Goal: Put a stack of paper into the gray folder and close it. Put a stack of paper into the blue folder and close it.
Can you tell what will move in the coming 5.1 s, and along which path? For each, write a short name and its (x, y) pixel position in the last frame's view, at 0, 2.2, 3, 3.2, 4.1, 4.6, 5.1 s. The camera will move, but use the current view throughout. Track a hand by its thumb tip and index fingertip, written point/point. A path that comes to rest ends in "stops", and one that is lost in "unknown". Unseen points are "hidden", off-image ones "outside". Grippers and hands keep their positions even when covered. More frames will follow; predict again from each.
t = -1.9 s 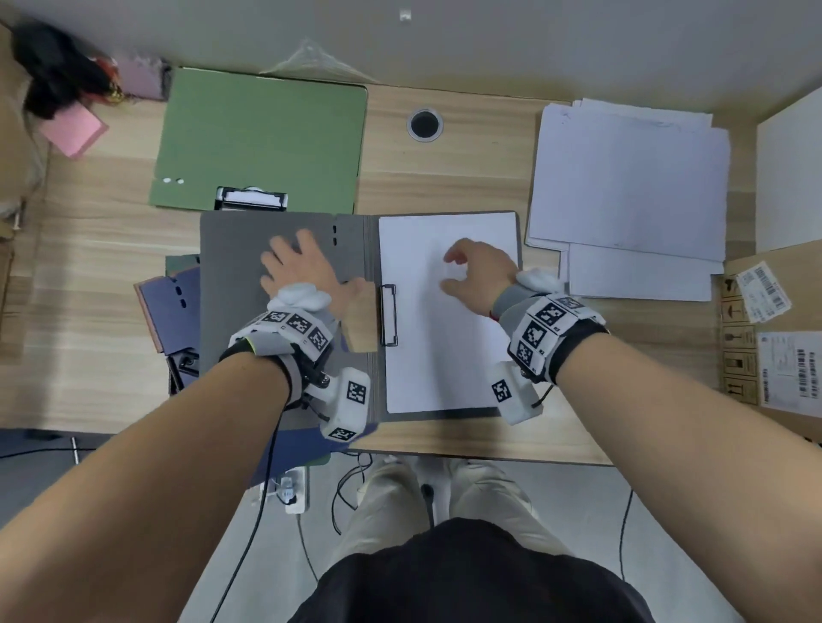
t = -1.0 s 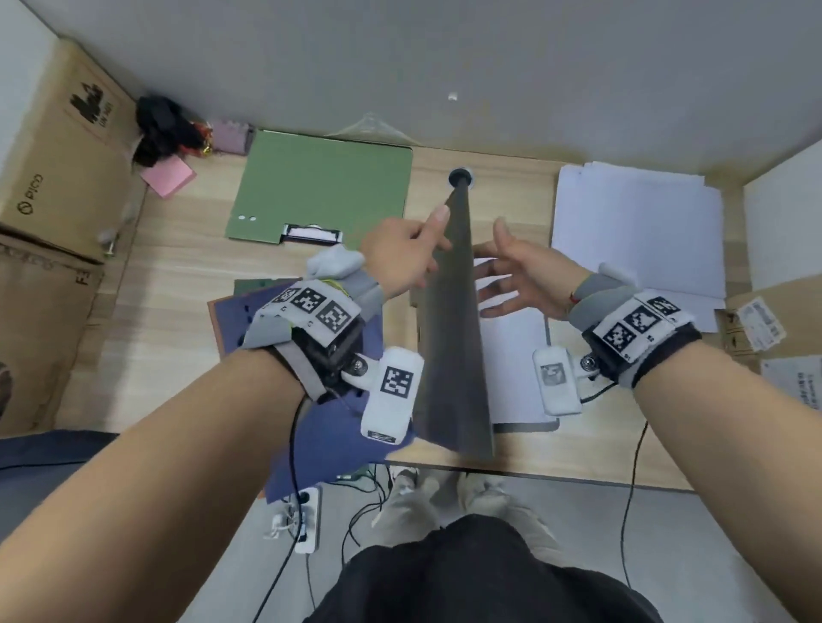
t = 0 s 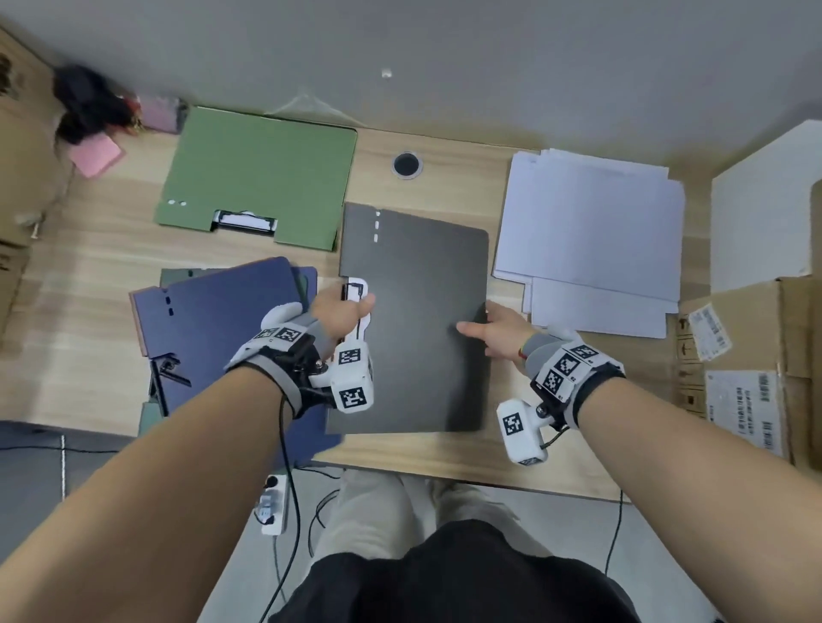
gray folder: (414, 321) (286, 183) (243, 177) stops
stack of white paper: (591, 229) (591, 229) (591, 229) (586, 223) (583, 217) (562, 229) (565, 223)
left hand: (368, 296)/(361, 300) (193, 180)/(172, 167) (518, 268)/(500, 251) (531, 275)/(540, 254) (502, 226)/(492, 213) (467, 255)/(474, 237) (505, 277)/(503, 252)
right hand: (456, 322)/(468, 310) (348, 170)/(366, 156) unknown

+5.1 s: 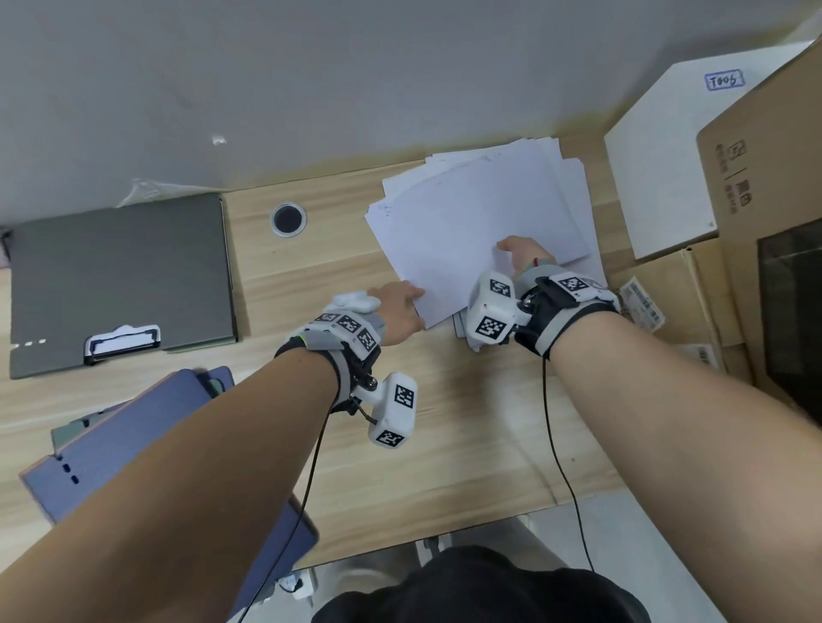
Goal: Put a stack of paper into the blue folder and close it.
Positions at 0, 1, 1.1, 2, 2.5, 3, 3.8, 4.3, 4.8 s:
blue folder: (135, 443) (135, 443) (135, 443) (135, 443) (135, 443) (135, 443) (135, 443) (177, 506) (116, 535)
stack of white paper: (475, 231) (393, 148) (347, 133) (324, 214) (324, 202) (328, 209) (338, 266) (305, 337) (237, 450)
left hand: (428, 317)/(420, 287) (362, 225)/(310, 187) (342, 227)/(311, 197) (245, 192)/(220, 184) (266, 202)/(245, 198) (257, 226)/(246, 219) (243, 276)/(254, 282) (143, 462)/(111, 463) (122, 524)/(80, 537)
right hand: (500, 268)/(519, 239) (428, 207)/(416, 179) (416, 202)/(406, 173) (356, 186)/(364, 173) (355, 150)/(363, 156) (371, 213)/(367, 186) (373, 282)/(400, 286) (321, 369)/(352, 368) (248, 465)/(281, 447)

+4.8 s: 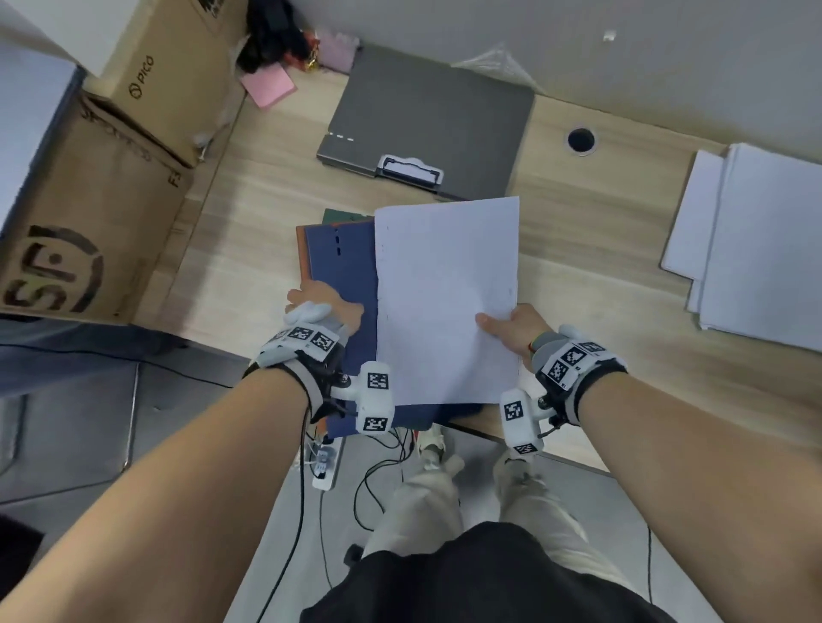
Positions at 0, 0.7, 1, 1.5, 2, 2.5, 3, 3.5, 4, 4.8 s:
blue folder: (353, 308) (527, 303) (584, 337) (588, 338) (625, 353) (624, 326) (522, 292) (520, 280) (509, 280) (509, 281)
stack of white paper: (447, 303) (637, 299) (703, 344) (735, 333) (781, 245) (806, 262) (642, 304) (659, 274) (638, 280) (623, 293)
left hand: (355, 305)/(317, 298) (514, 246)/(500, 246) (582, 318)/(572, 297) (595, 318)/(580, 285) (761, 371)/(656, 306) (640, 310)/(617, 271) (423, 258)/(402, 228) (564, 294)/(535, 296) (533, 288)/(523, 281) (543, 290)/(547, 290)
right hand: (474, 313)/(490, 319) (666, 326)/(668, 330) (729, 369)/(724, 375) (765, 366)/(749, 353) (794, 288)/(753, 280) (767, 311)/(752, 321) (688, 328)/(688, 346) (708, 302)/(702, 312) (681, 297)/(685, 314) (672, 306)/(682, 316)

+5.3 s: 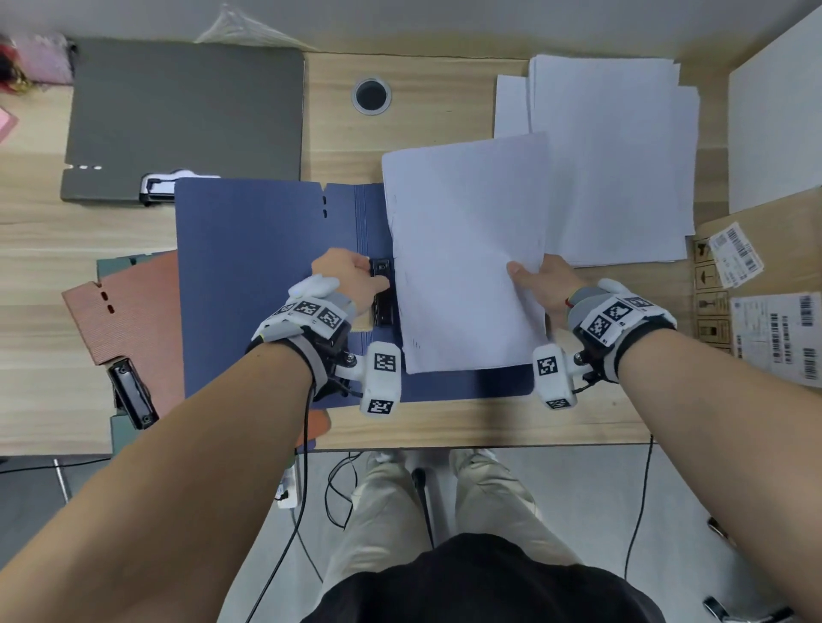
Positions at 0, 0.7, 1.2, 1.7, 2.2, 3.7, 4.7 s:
blue folder: (353, 283) (353, 288) (352, 288) (352, 287) (353, 287) (453, 297) (349, 161)
stack of white paper: (467, 254) (450, 287) (448, 288) (447, 288) (449, 290) hidden hidden
left hand: (386, 279)/(379, 273) (384, 282)/(383, 273) (395, 279)/(384, 275) (392, 279)/(374, 269) (388, 282)/(375, 274) (420, 251)/(391, 269) (279, 154)/(271, 164)
right hand: (511, 263)/(520, 274) (475, 285)/(498, 288) (475, 281)/(510, 289) (480, 285)/(513, 288) (496, 310)/(532, 327) (513, 203)/(498, 230) (423, 209)/(430, 208)

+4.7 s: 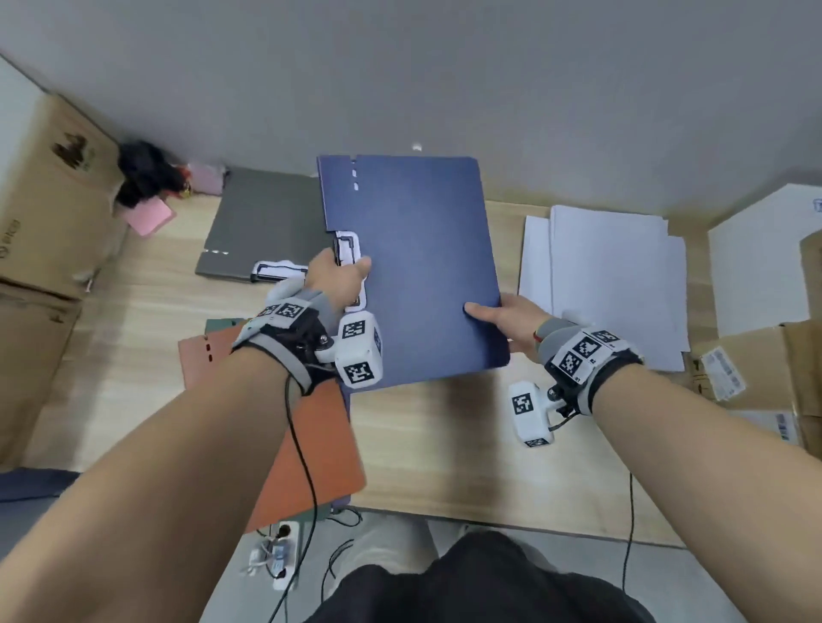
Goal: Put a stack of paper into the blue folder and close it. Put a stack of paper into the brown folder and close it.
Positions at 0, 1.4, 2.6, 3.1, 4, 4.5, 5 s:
blue folder: (414, 267) (302, 232) (287, 224) stops
brown folder: (289, 437) (289, 437) (287, 417) (394, 398) (445, 411) (378, 399) (369, 410)
left hand: (366, 259)/(358, 264) (241, 269)/(225, 267) (232, 356)/(181, 373) (338, 339)/(315, 357) (453, 340)/(432, 351) (274, 352)/(256, 320) (365, 373)/(355, 366)
right hand: (464, 305)/(467, 304) (351, 237)/(368, 230) (310, 392)/(333, 395) (448, 392)/(447, 395) (459, 396)/(443, 405) (427, 415)/(442, 401) (453, 389)/(458, 388)

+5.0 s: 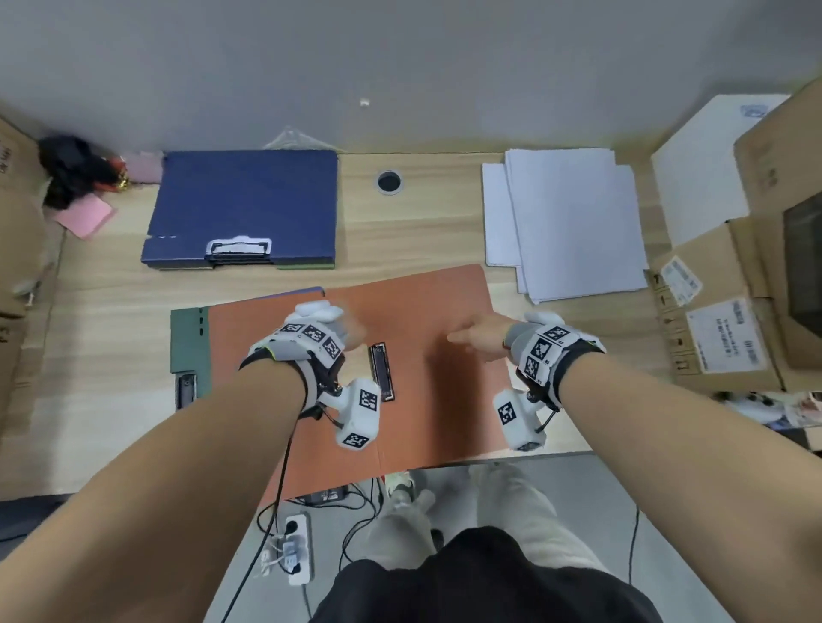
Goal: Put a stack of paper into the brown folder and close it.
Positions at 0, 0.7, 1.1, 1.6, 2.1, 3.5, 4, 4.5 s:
stack of white paper: (568, 222) (555, 223) (569, 217) (508, 183) (451, 232) (461, 343) (452, 353) (445, 357)
left hand: (361, 332)/(348, 329) (555, 237)/(512, 224) (557, 230)/(550, 223) (458, 209)/(460, 201) (409, 231)/(399, 221) (399, 353)/(380, 356) (389, 361)/(384, 353) (387, 359)/(381, 351)
right hand: (450, 335)/(453, 335) (586, 248)/(587, 236) (590, 245)/(589, 236) (562, 190)/(562, 172) (493, 238)/(495, 210) (488, 333)/(504, 344) (481, 345)/(492, 355) (473, 349)/(506, 348)

